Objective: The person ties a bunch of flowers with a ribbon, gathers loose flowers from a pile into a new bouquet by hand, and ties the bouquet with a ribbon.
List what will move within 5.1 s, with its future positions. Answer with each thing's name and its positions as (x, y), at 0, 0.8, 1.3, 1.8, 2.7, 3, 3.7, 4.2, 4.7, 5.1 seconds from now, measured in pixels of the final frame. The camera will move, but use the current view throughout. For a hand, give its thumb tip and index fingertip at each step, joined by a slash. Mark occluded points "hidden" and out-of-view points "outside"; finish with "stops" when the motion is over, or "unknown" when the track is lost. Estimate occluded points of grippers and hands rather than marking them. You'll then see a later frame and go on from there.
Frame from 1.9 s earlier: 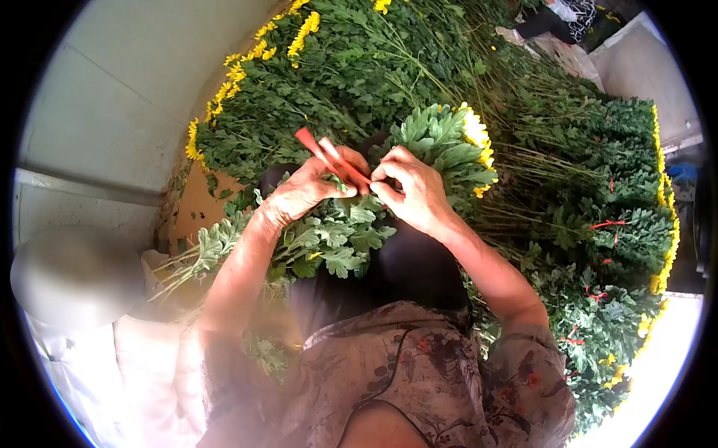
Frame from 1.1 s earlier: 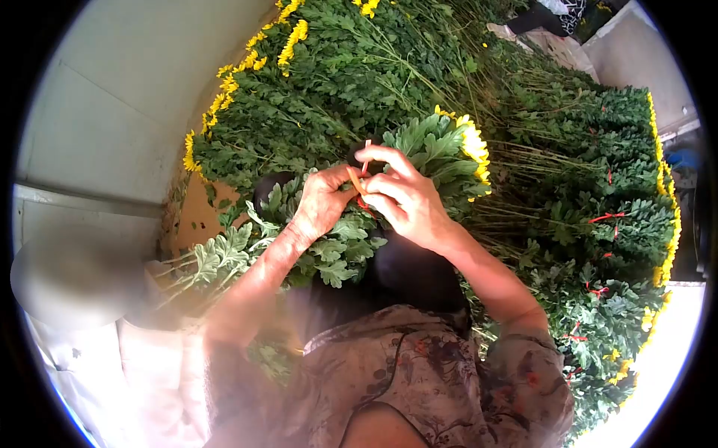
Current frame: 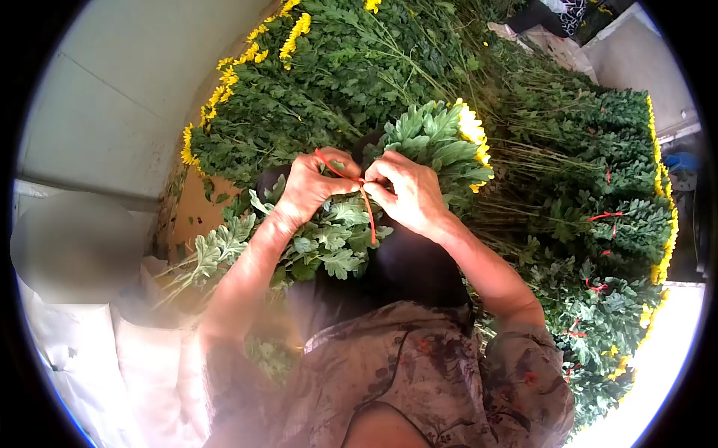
bunch of yellow chrysanthemums: (353, 202) (356, 202) (332, 204) (354, 176) (406, 198) (418, 196) (577, 228) (574, 235) hidden hidden
red ribbon: (361, 183) (368, 181) (370, 179) (427, 144) (494, 176) (448, 175) (623, 250) (597, 247) hidden hidden
left hand: (356, 187)/(357, 176) (355, 180)/(348, 169) (349, 227)/(346, 176) (363, 227)/(344, 151) (224, 242)/(230, 235) (211, 218)/(217, 213) (230, 166)/(227, 156) (283, 192)/(283, 182) (278, 185)/(275, 176) (278, 218)/(279, 199)
right hand: (373, 183)/(376, 179) (383, 181)/(383, 175) (389, 245)/(382, 238) (450, 158)/(428, 132) (447, 220)/(465, 184) (441, 226)/(428, 211) (614, 258)/(606, 246) (583, 266)/(574, 266) (363, 196)/(367, 174) (358, 102)/(372, 80)

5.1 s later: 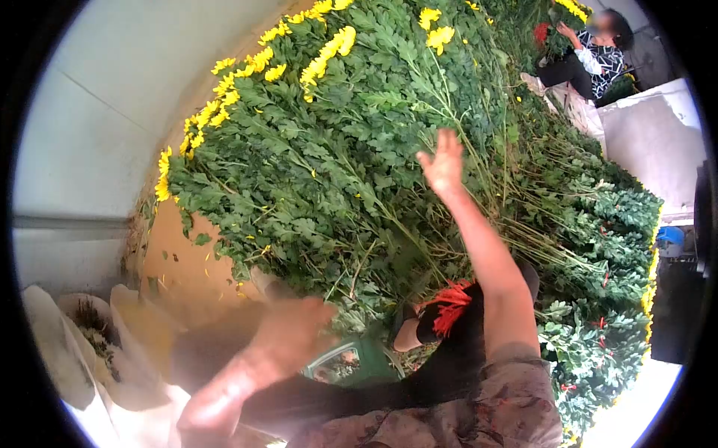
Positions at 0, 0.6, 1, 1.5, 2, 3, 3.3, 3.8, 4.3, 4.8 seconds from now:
bouquet of yellow chrysanthemums: hidden (392, 116) (382, 118) (288, 236) (243, 272) (232, 258) (213, 274) (202, 277) (212, 267) (227, 266)
left hand: (332, 342)/(333, 314) (351, 343)/(357, 317) (359, 300)/(353, 273) (270, 219)/(275, 214) (223, 259)/(226, 255) (243, 261)/(243, 251) (199, 254)/(211, 246) (183, 262)/(191, 251) (204, 257)/(216, 243) (236, 260)/(233, 249)
right hand: (420, 153)/(444, 129) (415, 177)/(428, 165) (395, 186)/(407, 163) (371, 278)/(371, 256) (342, 294)/(339, 250) (314, 275)/(314, 252) (322, 268)/(319, 260) (336, 288)/(337, 277) (347, 259)/(346, 248) (320, 286)/(315, 268)

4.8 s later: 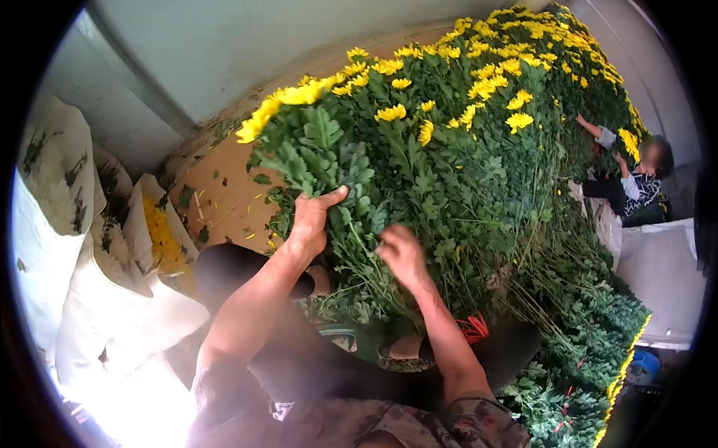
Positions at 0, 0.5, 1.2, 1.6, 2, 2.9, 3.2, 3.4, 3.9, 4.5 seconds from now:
bouquet of yellow chrysanthemums: (331, 190) (324, 190) (326, 180) (318, 187) (323, 184) (360, 174) (358, 175) (366, 172) (362, 179) (315, 185)
left hand: (346, 188)/(341, 182) (332, 183)/(330, 176) (339, 185)/(333, 178) (334, 189)/(328, 180) (324, 177)/(328, 177) (366, 184)/(356, 177) (363, 187)/(349, 177) (372, 187)/(359, 178) (378, 181)/(366, 169) (322, 181)/(318, 174)
right hand: (379, 251)/(380, 236) (446, 206)/(459, 199) (381, 244)/(384, 223) (381, 233)/(390, 211) (429, 226)/(436, 220) (504, 178)/(538, 172) (506, 170)/(534, 150) (505, 170)/(533, 157) (465, 206)/(478, 194) (477, 217)/(489, 210)

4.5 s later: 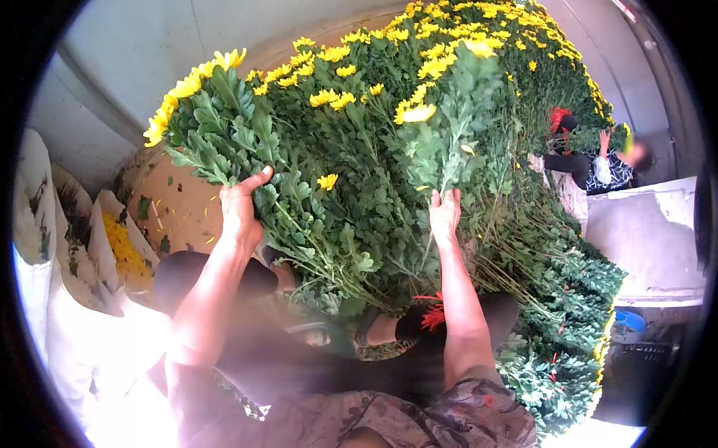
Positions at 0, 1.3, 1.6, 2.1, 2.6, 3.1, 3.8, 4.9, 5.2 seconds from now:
bouquet of yellow chrysanthemums: (258, 174) (259, 183) (260, 182) (255, 192) (224, 204) (230, 198) (266, 172) (281, 173) (276, 175)
left hand: (264, 169)/(261, 162) (267, 176)/(258, 168) (268, 175)/(261, 167) (257, 184)/(259, 181) (233, 206)/(231, 197) (237, 197)/(238, 190) (273, 175)/(269, 167) (286, 177)/(283, 171) (286, 179)/(283, 175)
right hand: (431, 192)/(444, 185) (402, 177)/(406, 181) (412, 178)/(412, 185) (406, 178)/(406, 179) (355, 228)/(359, 210) (359, 189)/(362, 173) (400, 179)/(407, 168) (372, 192)/(386, 173) (373, 189)/(378, 180)

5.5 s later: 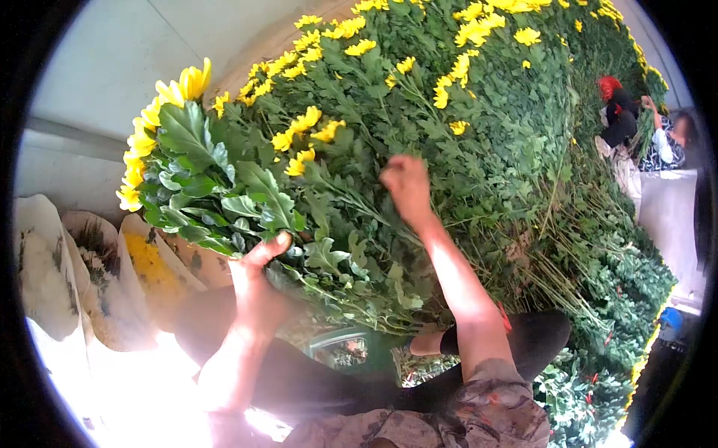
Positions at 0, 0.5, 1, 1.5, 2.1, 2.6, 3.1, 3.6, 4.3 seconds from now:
bouquet of yellow chrysanthemums: (269, 230) (262, 224) (264, 229) (263, 229) (263, 220) (266, 225) (279, 246) (277, 257) (251, 220)
left hand: (280, 239)/(276, 217) (290, 250)/(280, 226) (277, 246)/(274, 226) (276, 245)/(273, 219) (278, 235)/(262, 207) (278, 238)/(278, 217) (290, 278)/(293, 247) (273, 265)/(293, 230) (257, 215)/(269, 205)
right hand: (385, 177)/(391, 163) (377, 153)/(380, 132) (425, 129)/(436, 108) (355, 165)/(359, 156) (418, 148)/(425, 133) (416, 152)/(421, 141) (351, 219)/(350, 192) (522, 182)/(485, 145) (341, 252)/(352, 238)

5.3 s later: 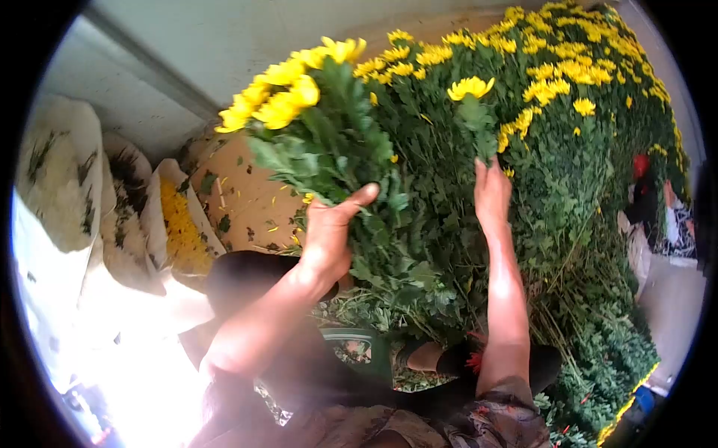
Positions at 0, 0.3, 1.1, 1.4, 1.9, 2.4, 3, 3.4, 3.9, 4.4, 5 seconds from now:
bouquet of yellow chrysanthemums: (353, 190) (363, 208) (282, 237) (314, 227) (341, 187) (341, 199) (216, 298) (219, 286) (226, 278) (244, 254) (305, 216)
left hand: (373, 190)/(362, 173) (385, 203)/(375, 178) (237, 180)/(261, 172) (273, 181)/(293, 174) (302, 155)/(327, 142) (304, 162)/(323, 153) (180, 268)/(214, 264) (183, 282)/(219, 254) (189, 285)/(223, 234) (210, 258)/(244, 215) (300, 187)/(311, 183)
right hand: (479, 163)/(482, 158) (433, 202)/(440, 191) (404, 337)/(415, 328) (496, 207)/(513, 196) (516, 210)/(516, 192) (546, 224)/(548, 203) (435, 188)/(455, 179) (445, 215)/(452, 198) (462, 200)/(479, 183) (444, 193)/(448, 182) (521, 118)/(512, 115)

